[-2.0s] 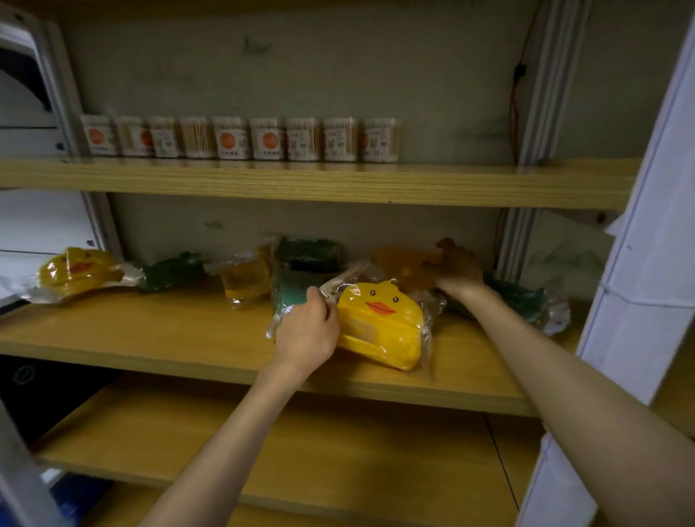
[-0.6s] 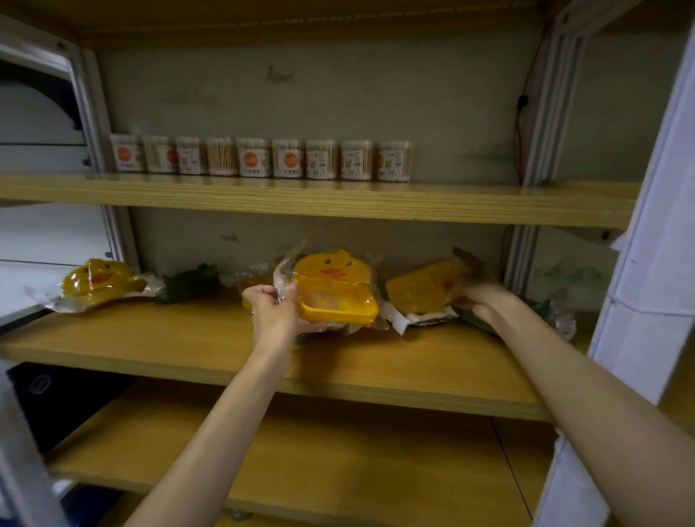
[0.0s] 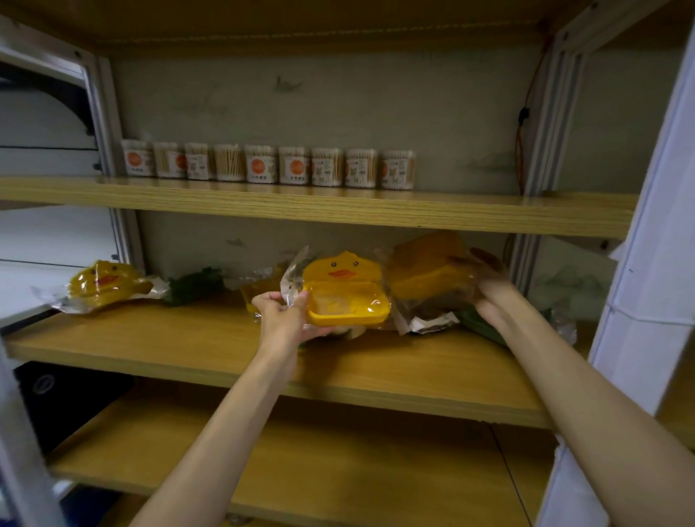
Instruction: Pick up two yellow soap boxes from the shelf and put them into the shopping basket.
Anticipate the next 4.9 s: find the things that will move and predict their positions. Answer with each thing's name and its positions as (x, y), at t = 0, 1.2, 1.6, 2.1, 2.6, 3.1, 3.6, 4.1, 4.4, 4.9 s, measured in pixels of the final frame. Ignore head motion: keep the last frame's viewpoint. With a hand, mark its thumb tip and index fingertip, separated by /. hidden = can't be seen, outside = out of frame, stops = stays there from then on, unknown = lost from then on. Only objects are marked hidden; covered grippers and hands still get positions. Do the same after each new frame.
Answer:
yellow duck soap box: (345, 291) (326, 284) (327, 278) (334, 292) (314, 313) (385, 385) outside outside outside outside
yellow duck soap box: (429, 268) (380, 265) (391, 267) (395, 301) (417, 322) (509, 406) outside outside outside outside
left hand: (306, 295)/(285, 289) (329, 301)/(315, 285) (329, 297)/(322, 285) (336, 305)/(327, 296) (303, 318)/(299, 304) (359, 383)/(353, 358) outside/(636, 498) outside outside outside
right hand: (449, 258)/(459, 249) (359, 283)/(396, 267) (379, 272)/(398, 273) (380, 287)/(390, 255) (444, 314)/(456, 306) (566, 421)/(547, 386) outside outside outside outside

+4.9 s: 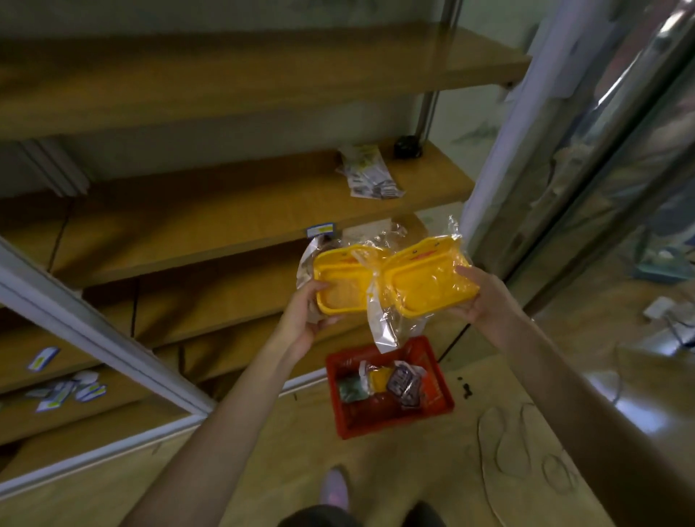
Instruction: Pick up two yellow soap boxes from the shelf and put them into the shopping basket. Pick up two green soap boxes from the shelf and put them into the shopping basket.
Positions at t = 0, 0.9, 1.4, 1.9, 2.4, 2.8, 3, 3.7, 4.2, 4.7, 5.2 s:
yellow duck soap box: (347, 280) (371, 347) (367, 384) (365, 414) (364, 415) hidden hidden hidden hidden hidden hidden
yellow duck soap box: (428, 277) (420, 341) (393, 368) (386, 394) (385, 403) (369, 412) (369, 412) (369, 412) (369, 412) (369, 412) hidden
left hand: (329, 283)/(326, 273) (368, 354)/(364, 351) (359, 389)/(357, 387) (366, 410)/(358, 399) (356, 405)/(350, 395) (357, 394)/(352, 383) (355, 397)/(353, 385) (359, 385)/(356, 368) (355, 339)/(353, 313) (312, 289)/(302, 244) (44, 294)/outside
right hand: (452, 271)/(451, 271) (427, 334)/(425, 336) (399, 359)/(399, 357) (394, 393)/(394, 390) (396, 402)/(393, 394) (379, 412)/(380, 404) (377, 410)/(376, 403) (384, 387)/(383, 381) (386, 342)/(379, 331) (339, 266)/(324, 251) (92, 265)/(67, 251)

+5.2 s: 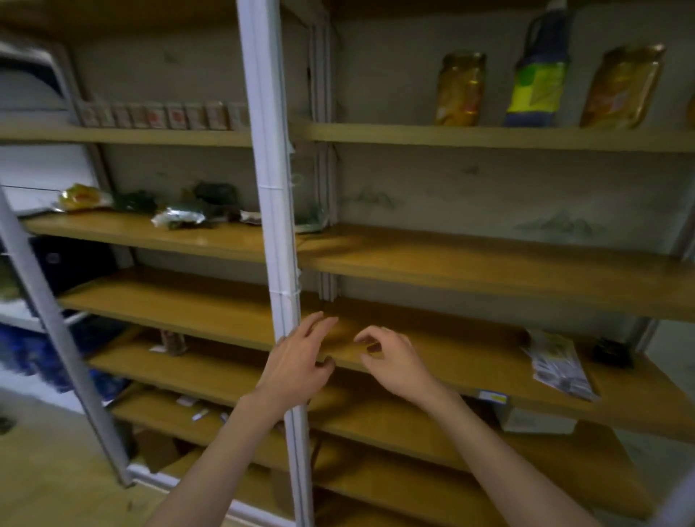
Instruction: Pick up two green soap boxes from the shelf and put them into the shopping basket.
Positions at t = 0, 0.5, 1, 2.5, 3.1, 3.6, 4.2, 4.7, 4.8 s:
green soap box: (179, 214) (179, 214) (179, 214) (113, 193) (71, 191) (68, 186) (67, 187) (62, 190) (63, 193)
left hand: (333, 358)/(336, 315) (190, 300)/(193, 264) (146, 245)/(148, 221) (102, 190)/(106, 191) (59, 190)/(61, 190) (67, 193)/(71, 193) (59, 193)/(65, 190) stops
right hand: (358, 353)/(350, 340) (211, 286)/(205, 275) (177, 228)/(174, 218) (171, 184)/(164, 183) (126, 201)/(128, 186) (100, 193)/(121, 191) (136, 206)/(145, 198) (116, 205)/(138, 209) (123, 207)/(136, 209)

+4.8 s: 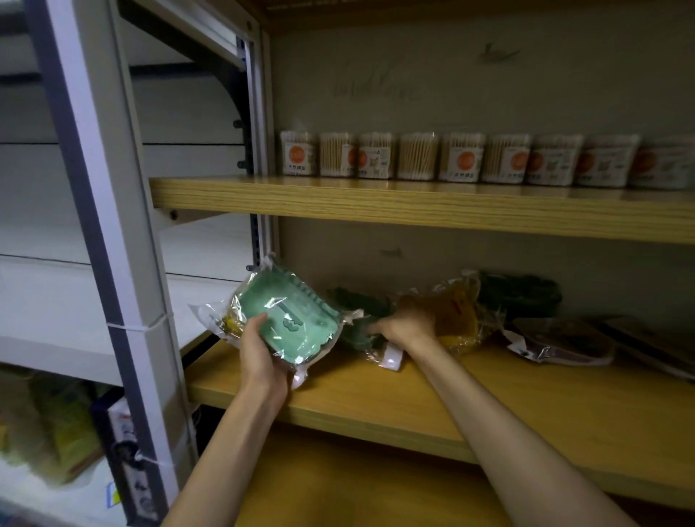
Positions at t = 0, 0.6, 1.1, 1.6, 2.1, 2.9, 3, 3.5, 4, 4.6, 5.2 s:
green soap box: (289, 315) (344, 321) (552, 415) outside hidden hidden hidden hidden hidden outside outside
green soap box: (363, 319) (435, 334) (694, 449) outside hidden hidden hidden hidden hidden outside outside
left hand: (273, 314)/(280, 308) (339, 331)/(302, 306) (482, 375)/(473, 372) outside unknown
right hand: (364, 326)/(381, 327) (452, 332)/(453, 326) outside outside unknown

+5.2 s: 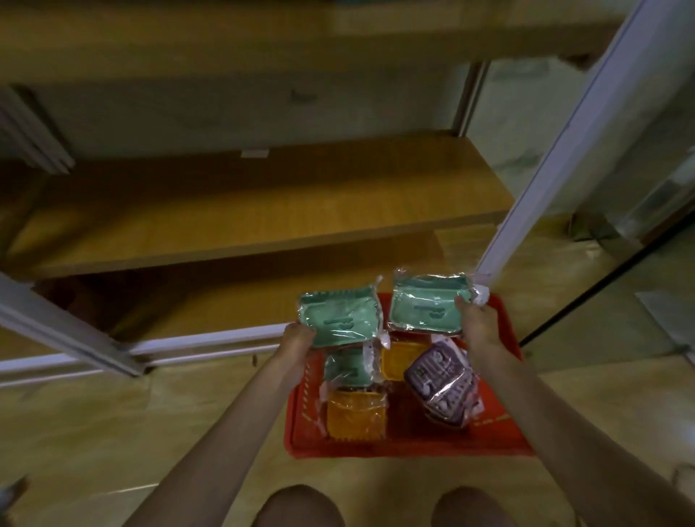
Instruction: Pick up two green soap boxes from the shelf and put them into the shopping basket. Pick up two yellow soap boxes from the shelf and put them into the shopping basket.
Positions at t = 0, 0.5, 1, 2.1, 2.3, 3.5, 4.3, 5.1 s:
green soap box: (340, 316) (348, 358) (344, 351) hidden hidden hidden hidden hidden
green soap box: (429, 303) (405, 344) (381, 369) (353, 365) (350, 363) hidden hidden hidden
left hand: (314, 334)/(324, 332) (336, 362)/(339, 363) (339, 364)/(338, 360) (333, 366)/(339, 348) (327, 357)/(337, 336) unknown
right hand: (453, 299)/(454, 307) (427, 335)/(430, 340) (405, 364)/(406, 365) (368, 364)/(376, 369) (376, 347)/(381, 357) unknown

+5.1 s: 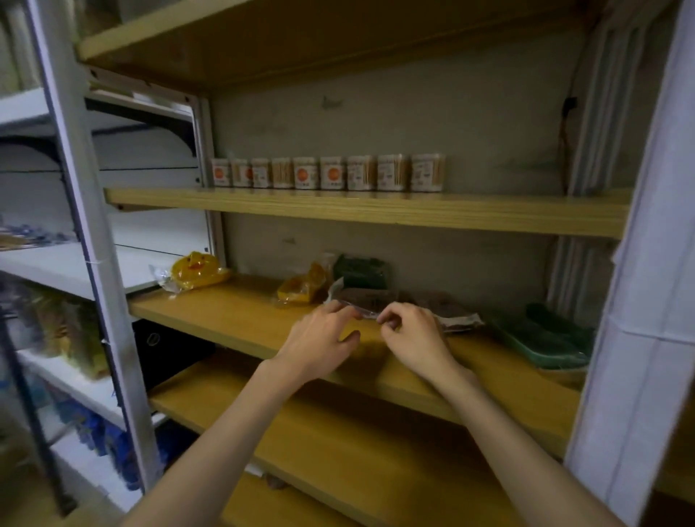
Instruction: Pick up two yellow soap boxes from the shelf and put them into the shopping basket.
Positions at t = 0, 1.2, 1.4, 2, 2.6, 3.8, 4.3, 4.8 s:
yellow duck soap box: (198, 271) (198, 271) (194, 271) (231, 284) (235, 294) (351, 339) (596, 498) outside
yellow duck soap box: (302, 286) (302, 286) (302, 286) (295, 287) (303, 303) (470, 400) outside hidden
left hand: (361, 329)/(363, 309) (212, 285)/(207, 273) (205, 285)/(191, 272) (202, 280)/(199, 288) (206, 289)/(190, 296) (302, 351)/(312, 337) (527, 513)/(527, 464) outside
right hand: (384, 323)/(376, 321) (292, 301)/(292, 289) (285, 305)/(296, 280) (267, 293)/(290, 294) (284, 309)/(329, 290) (466, 418)/(488, 410) outside unknown

